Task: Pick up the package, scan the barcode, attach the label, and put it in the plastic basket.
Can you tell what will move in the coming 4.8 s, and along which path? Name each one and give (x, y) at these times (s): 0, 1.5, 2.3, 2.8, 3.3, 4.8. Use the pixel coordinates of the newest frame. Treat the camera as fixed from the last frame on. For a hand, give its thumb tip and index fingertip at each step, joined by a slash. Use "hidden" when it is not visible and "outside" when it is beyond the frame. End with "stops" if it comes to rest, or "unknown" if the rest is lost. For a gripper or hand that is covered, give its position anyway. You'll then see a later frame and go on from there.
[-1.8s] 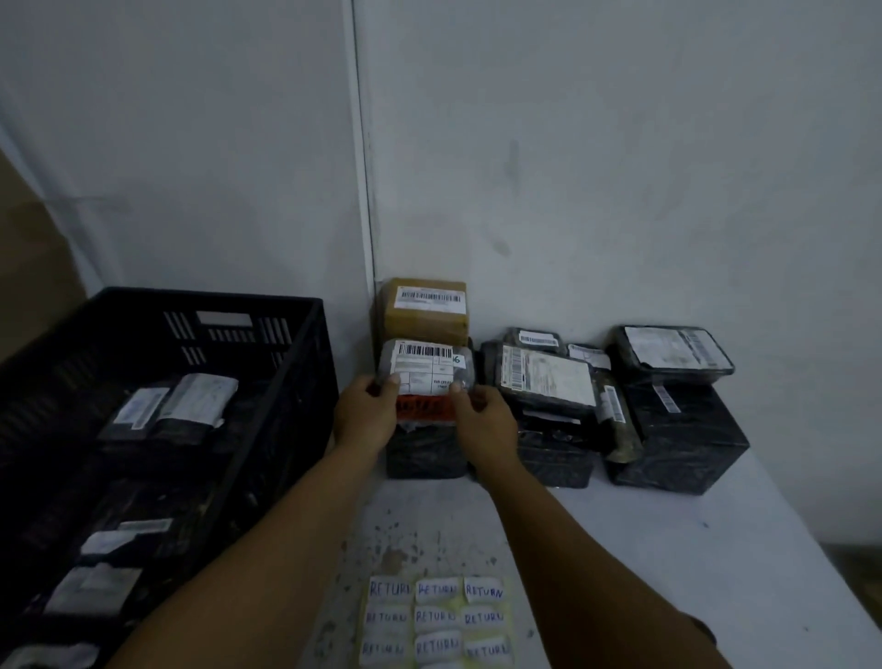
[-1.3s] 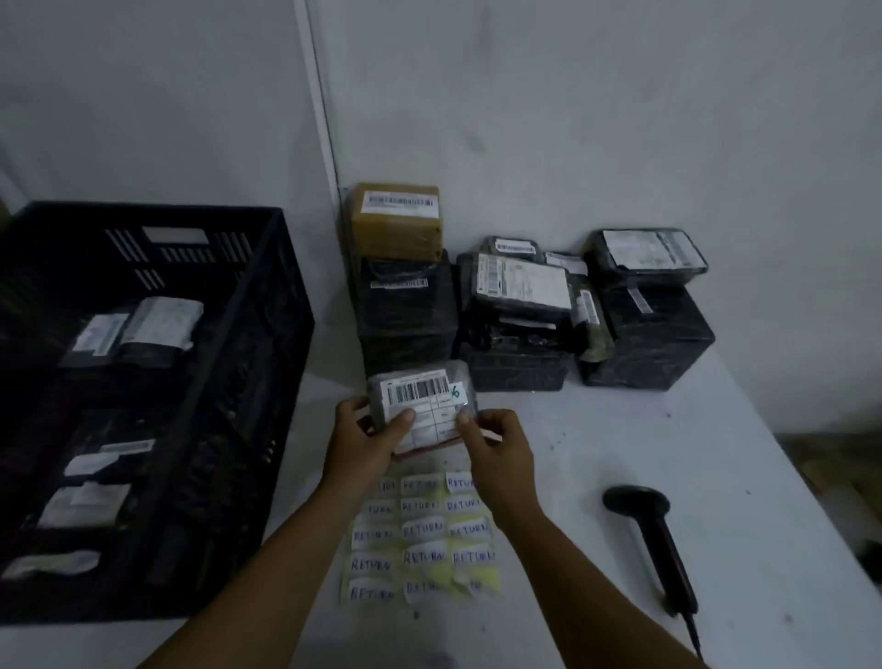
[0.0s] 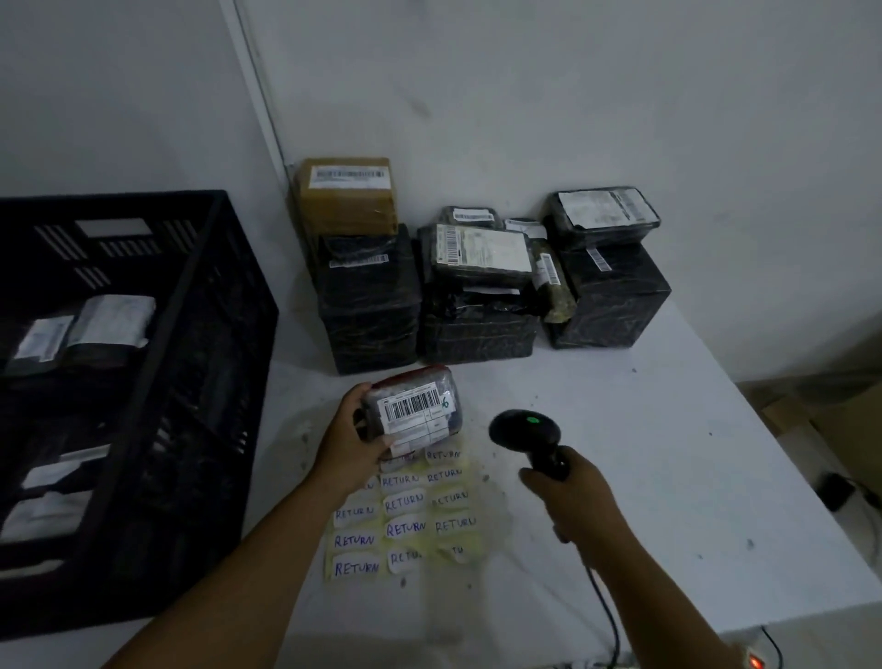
gray and red wrapped package: (411, 410) (404, 398) (401, 391) (401, 391) (401, 391) (394, 389)
black barcode scanner: (539, 448) (552, 466) stops
white RETURN label: (459, 553) (459, 553) (459, 553) (456, 549) hidden (387, 371)
left hand: (391, 437)/(375, 387) (389, 408)/(354, 380) (380, 438)/(364, 423) (435, 558)/(433, 519) (434, 558)/(436, 517) (372, 371)/(356, 364)
right hand: (524, 474)/(534, 468) (538, 469)/(557, 468) (484, 475)/(491, 459) (455, 551)/(463, 537) (468, 555)/(479, 560) (406, 359)/(433, 353)

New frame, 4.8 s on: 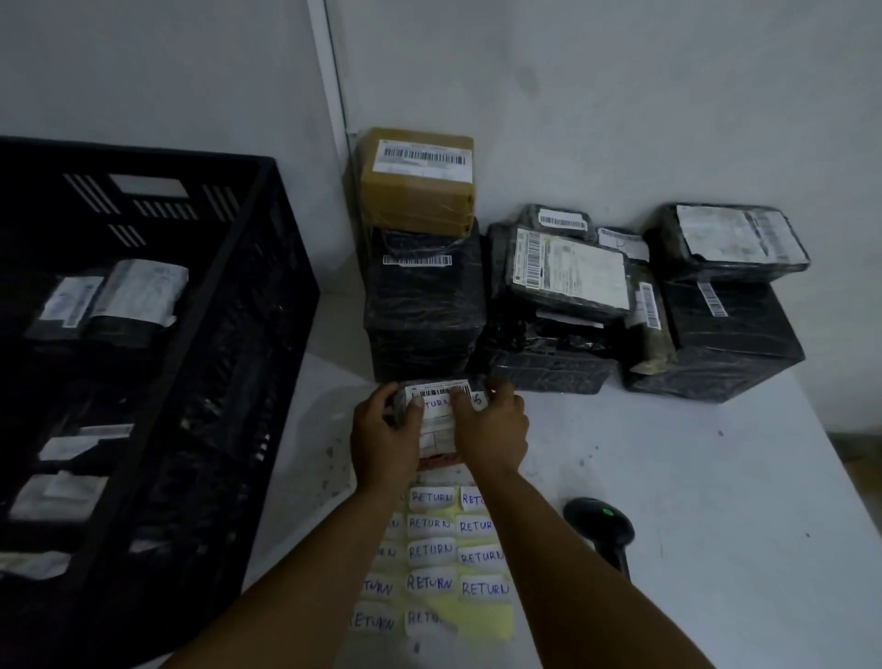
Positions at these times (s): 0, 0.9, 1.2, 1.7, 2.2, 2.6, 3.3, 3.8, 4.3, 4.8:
gray and red wrapped package: (438, 419) (447, 418) (294, 331) (4, 387) (131, 413) (119, 431) (88, 426) stops
brown cardboard box: (419, 182) (419, 182) (419, 182) (419, 182) (419, 182) (419, 182) (419, 182) (419, 175) (441, 321) (456, 421)
white RETURN label: (436, 403) (435, 406) (274, 310) outside (103, 399) (83, 407) (68, 411) (58, 415) stops
left hand: (417, 397)/(401, 383) (404, 406)/(368, 368) (174, 306)/(136, 237) outside (75, 435)/(96, 433) (42, 429)/(46, 427) (317, 197)/(318, 203) (384, 167)/(381, 180) (409, 371)/(411, 343) (430, 453)/(421, 425)
right hand: (458, 388)/(489, 382) (499, 407)/(508, 386) (370, 299)/(382, 264) (95, 315)/(135, 287) (113, 321)/(132, 295) (115, 327)/(123, 300) (457, 235)/(453, 235) (459, 197)/(473, 194) (506, 359)/(506, 350) (534, 482)/(554, 458)

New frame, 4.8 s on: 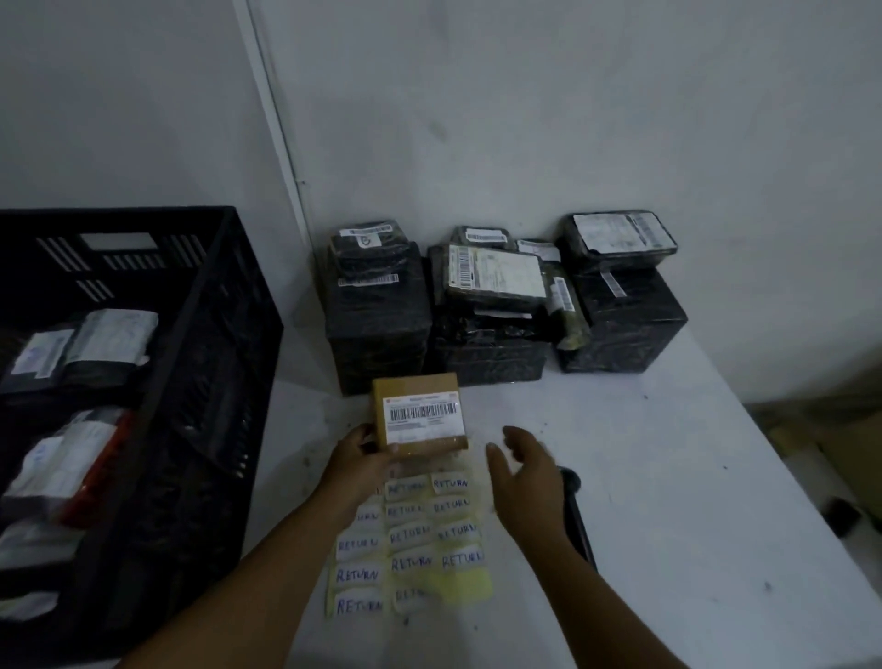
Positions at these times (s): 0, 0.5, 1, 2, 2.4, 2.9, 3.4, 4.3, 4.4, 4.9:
black barcode scanner: (573, 508) (560, 502) (478, 486) (486, 494) (504, 501) (517, 512) (538, 486) (551, 493) stops
left hand: (400, 443)/(390, 423) (404, 451)/(367, 410) (407, 463)/(368, 388) (407, 471)/(369, 391) (409, 468)/(366, 392) (410, 466)/(365, 394) (408, 465)/(362, 389) (406, 525)/(406, 508) (416, 548)/(418, 529) (391, 553)/(416, 537)
right hand: (491, 448)/(506, 428) (547, 503)/(556, 512) (459, 512)/(470, 529) (464, 519)/(476, 541) (482, 526)/(499, 553) (494, 541)/(505, 557) (522, 507)/(543, 495) (495, 529)/(503, 514) (470, 560)/(470, 554) (425, 604)/(438, 576)

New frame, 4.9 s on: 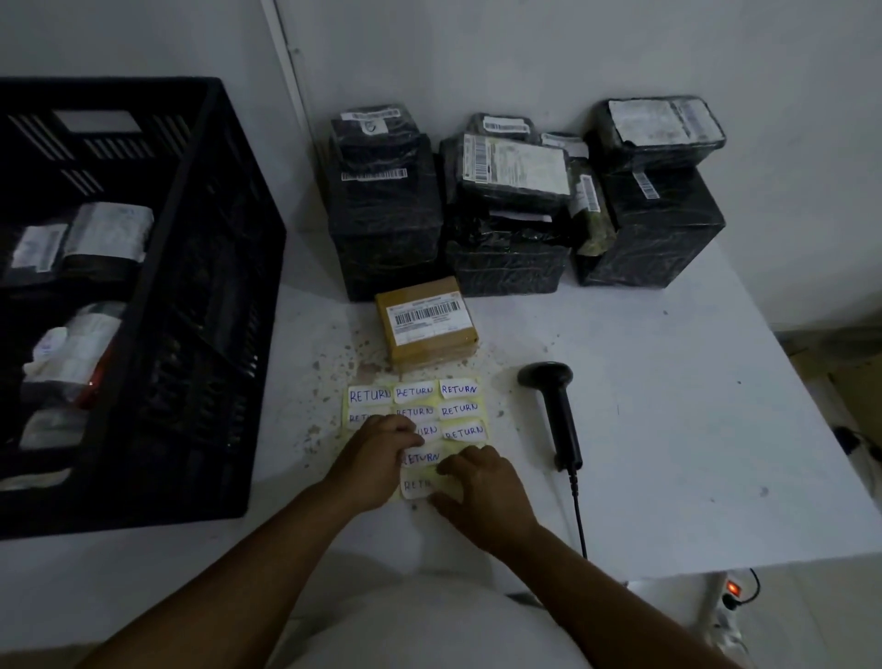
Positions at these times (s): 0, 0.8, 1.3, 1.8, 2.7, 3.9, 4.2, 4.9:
brown cardboard box: (427, 323) (427, 323) (427, 323) (419, 315) (423, 320) outside outside outside
white RETURN label: (419, 484) (443, 453) (434, 352) (419, 315) (422, 319) outside outside outside
left hand: (397, 448)/(421, 436) (393, 460)/(413, 440) (428, 347)/(421, 332) (412, 317)/(404, 301) (404, 320)/(376, 297) outside outside outside
right hand: (429, 491)/(442, 469) (461, 461)/(471, 467) (447, 353)/(446, 351) (433, 306)/(441, 307) (437, 307)/(447, 305) (61, 187)/(78, 144) (2, 239)/(13, 200) (28, 251)/(30, 243)

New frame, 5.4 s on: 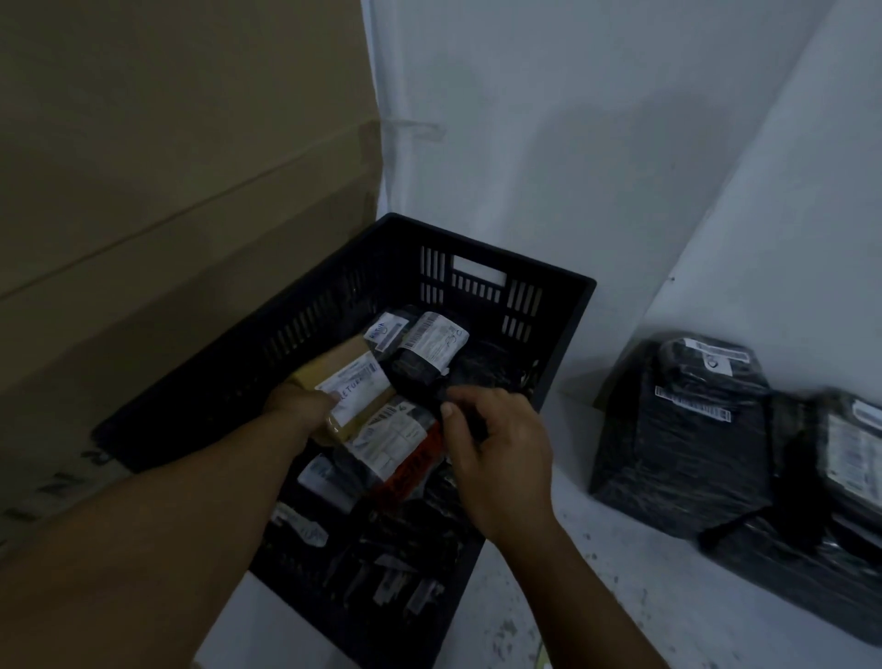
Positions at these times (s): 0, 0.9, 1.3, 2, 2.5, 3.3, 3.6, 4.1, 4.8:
brown cardboard box: (342, 388) (344, 408) stops
small black wrapped package: (711, 368) (711, 368) (711, 368) (729, 366) (692, 581) (672, 595) (672, 598) (671, 603) (675, 608)
left hand: (340, 395)/(325, 399) (356, 368)/(334, 385) (638, 380)/(632, 378) (728, 370)/(695, 361) (688, 575)/(637, 499) (643, 613)/(632, 535) (642, 623)/(632, 540) (635, 636)/(635, 552) (639, 635)/(637, 552)
right hand: (451, 404)/(449, 392) (484, 408)/(476, 394) (703, 519)/(704, 502) (708, 624)/(723, 607) (726, 655)/(741, 628) outside outside outside outside

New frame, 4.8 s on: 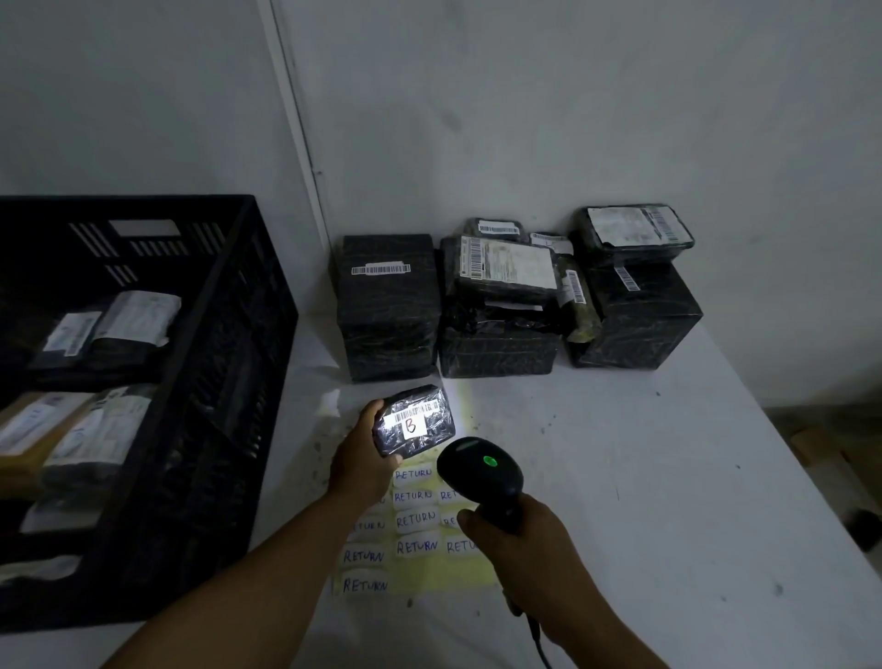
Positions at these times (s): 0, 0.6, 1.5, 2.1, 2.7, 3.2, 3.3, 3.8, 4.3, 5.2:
black barcode scanner: (487, 483) (508, 491) (503, 490) (494, 481) (544, 475) (550, 478) (550, 482) (552, 496) stops
white RETURN label: (416, 546) (416, 546) (416, 546) (416, 546) (416, 546) (416, 546) (416, 546) (416, 546) (430, 536) (458, 517)
left hand: (400, 454)/(380, 399) (401, 458)/(386, 402) (399, 454)/(382, 398) (397, 453)/(389, 400) (395, 435)/(379, 402) (394, 476)/(384, 446) (394, 494)/(392, 467) (378, 541)/(387, 521) (371, 539)/(384, 522) (378, 550)/(384, 523)
right hand: (464, 512)/(487, 538) (485, 522)/(504, 541) (481, 521)/(501, 540) (471, 509)/(497, 537) (530, 489)/(549, 480) (536, 483)/(562, 481) (532, 483)/(587, 467) (419, 539)/(416, 529) (409, 546)/(404, 546) (471, 530)/(469, 537)

